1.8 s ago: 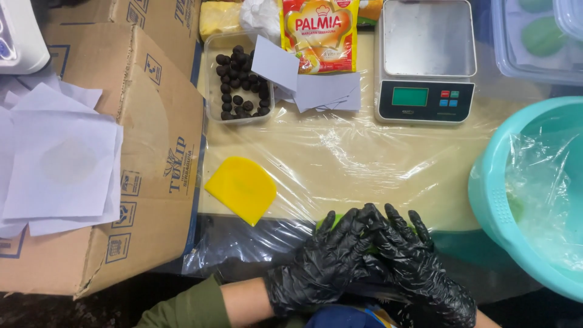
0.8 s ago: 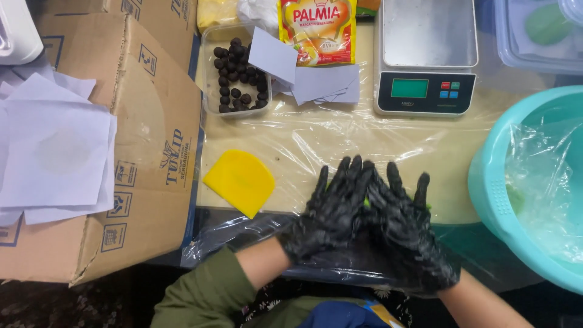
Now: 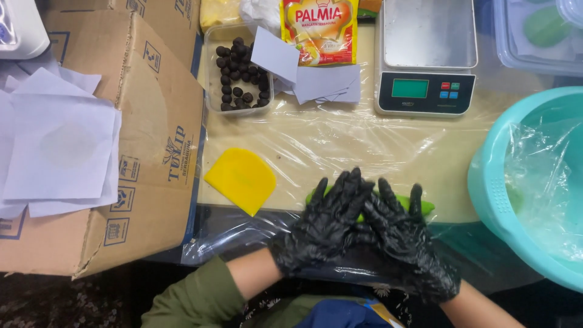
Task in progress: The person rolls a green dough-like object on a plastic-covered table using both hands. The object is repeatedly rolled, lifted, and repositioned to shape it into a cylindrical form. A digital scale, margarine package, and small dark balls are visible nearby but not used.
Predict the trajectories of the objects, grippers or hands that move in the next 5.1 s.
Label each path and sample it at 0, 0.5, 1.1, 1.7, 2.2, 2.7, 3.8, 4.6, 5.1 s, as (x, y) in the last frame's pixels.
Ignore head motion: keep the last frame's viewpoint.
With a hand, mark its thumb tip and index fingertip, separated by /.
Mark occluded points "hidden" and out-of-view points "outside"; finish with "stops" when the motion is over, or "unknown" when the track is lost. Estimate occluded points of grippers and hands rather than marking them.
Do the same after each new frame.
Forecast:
green dough log: (370, 206) (368, 172) (370, 164) (374, 164) (369, 184) (371, 171) (369, 164) (364, 192) (358, 227)
left hand: (376, 245)/(371, 187) (378, 152)/(369, 110) (374, 146)/(371, 106) (380, 146)/(369, 118) (384, 228)/(378, 176) (378, 168)/(369, 125) (375, 158)/(368, 113) (353, 198)/(348, 149) (348, 238)/(355, 210)
right hand: (352, 228)/(349, 195) (370, 153)/(359, 124) (368, 149)/(371, 120) (369, 139)/(368, 126) (367, 201)/(361, 179) (374, 165)/(364, 136) (362, 153)/(364, 116) (386, 180)/(390, 148) (362, 243)/(366, 213)

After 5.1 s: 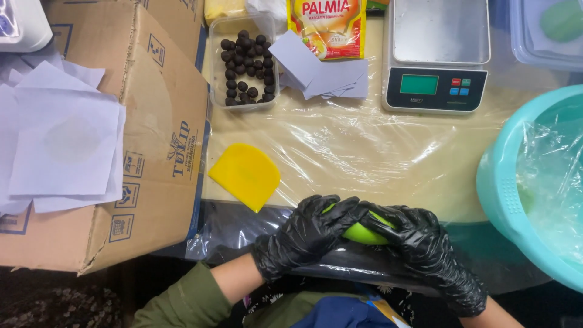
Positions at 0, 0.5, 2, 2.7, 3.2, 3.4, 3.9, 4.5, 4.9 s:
green dough log: (363, 226) (366, 158) (378, 179) (374, 178) (372, 187) (372, 177) (375, 165) (371, 188) (367, 188)
left hand: (352, 237)/(361, 209) (362, 166)/(365, 132) (356, 185)/(346, 149) (361, 201)/(350, 159) (352, 216)/(353, 175) (361, 203)/(350, 158) (338, 152)/(324, 120) (382, 183)/(375, 153) (375, 203)/(365, 161)
right hand: (367, 241)/(371, 212) (382, 176)/(374, 153) (351, 186)/(346, 155) (350, 201)/(345, 168) (352, 192)/(347, 157) (342, 207)/(337, 173) (427, 155)/(416, 137) (373, 180)/(376, 158) (365, 203)/(364, 171)

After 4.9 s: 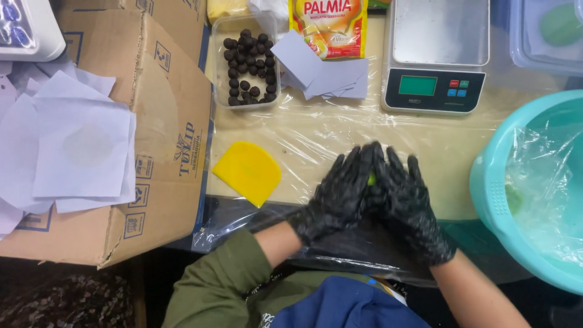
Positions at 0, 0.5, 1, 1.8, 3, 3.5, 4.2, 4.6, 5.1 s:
green dough log: (372, 179) (367, 189) (378, 154) (367, 189) (370, 154) (367, 187) (382, 157) (379, 140) (370, 180)
left hand: (379, 194)/(371, 152) (376, 208)/(373, 161) (381, 132)/(379, 98) (363, 207)/(361, 164) (372, 162)/(369, 124) (354, 225)/(365, 193) (371, 170)/(368, 139) (366, 110)/(365, 93) (364, 217)/(369, 182)
right hand: (369, 194)/(369, 162) (380, 200)/(373, 169) (378, 130)/(384, 104) (370, 210)/(386, 172) (367, 165)/(368, 133) (372, 229)/(365, 203) (381, 180)/(393, 137) (389, 120)/(391, 104) (364, 214)/(364, 183)

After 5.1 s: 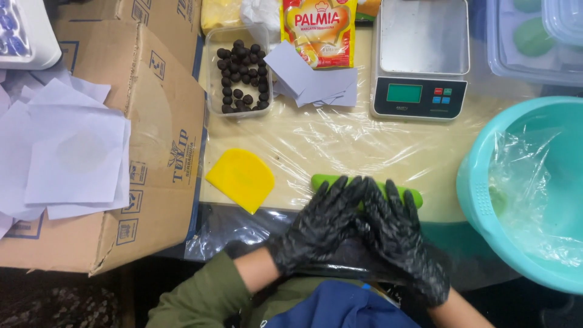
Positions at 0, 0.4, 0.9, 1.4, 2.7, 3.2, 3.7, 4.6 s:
green dough log: (367, 191) (369, 163) (364, 187) (377, 170) (379, 190) (369, 169) (373, 173) (373, 182)
left hand: (362, 228)/(367, 194) (373, 178)/(368, 139) (348, 210)/(350, 178) (355, 149)/(348, 132) (300, 129)/(323, 111) (316, 141)/(334, 117) (344, 142)/(365, 129) (374, 189)/(367, 150)
right hand: (362, 225)/(361, 194) (371, 168)/(369, 133) (365, 220)/(361, 186) (346, 143)/(342, 117) (342, 209)/(329, 180) (425, 152)/(408, 136) (394, 149)/(380, 148) (370, 189)/(368, 152)

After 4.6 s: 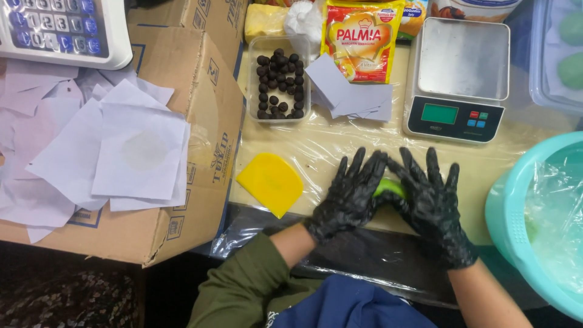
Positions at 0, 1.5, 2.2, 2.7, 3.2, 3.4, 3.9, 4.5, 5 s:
green dough log: (389, 190) (376, 183) (380, 216) (383, 188) (384, 179) (384, 169) (378, 167) (375, 192) (385, 175)
left hand: (390, 197)/(386, 158) (384, 192)/(384, 151) (364, 256)/(370, 218) (370, 188)/(378, 154) (374, 178)/(376, 142) (360, 140)/(365, 113) (386, 179)/(385, 144) (369, 203)/(380, 175) (362, 174)/(357, 141)
right hand: (385, 197)/(386, 160) (379, 193)/(373, 166) (370, 254)/(361, 231) (376, 192)/(369, 164) (376, 176)/(372, 159) (416, 146)/(412, 134) (382, 177)/(381, 152) (382, 206)/(372, 182) (405, 188)/(415, 159)

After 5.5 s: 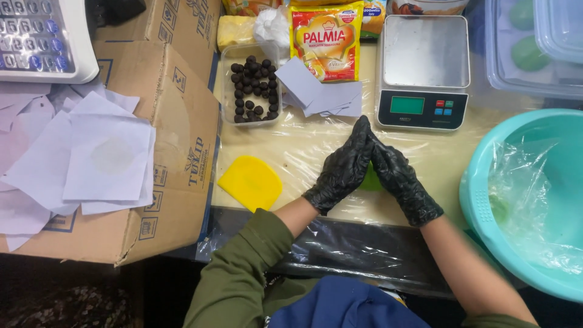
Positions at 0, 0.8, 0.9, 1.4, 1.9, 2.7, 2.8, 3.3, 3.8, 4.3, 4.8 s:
green dough log: (371, 176) (368, 173) (372, 171) (370, 160) (365, 202) (369, 175) (363, 192) (362, 206) (376, 158) (370, 168) (363, 202)
left hand: (380, 150)/(372, 134) (371, 175)/(371, 139) (373, 153)/(374, 121) (366, 164)/(370, 137) (367, 230)/(372, 202) (373, 189)/(370, 152) (358, 212)/(364, 183) (353, 228)/(363, 181) (366, 163)/(376, 140) (366, 144)/(370, 113) (355, 234)/(359, 203)
right hand: (358, 143)/(362, 134) (372, 171)/(365, 147) (373, 148)/(372, 126) (367, 176)/(371, 145) (361, 230)/(366, 202) (370, 184)/(370, 155) (367, 214)/(363, 184) (367, 232)/(362, 185) (373, 172)/(376, 144) (369, 142)/(370, 119) (351, 236)/(356, 207)

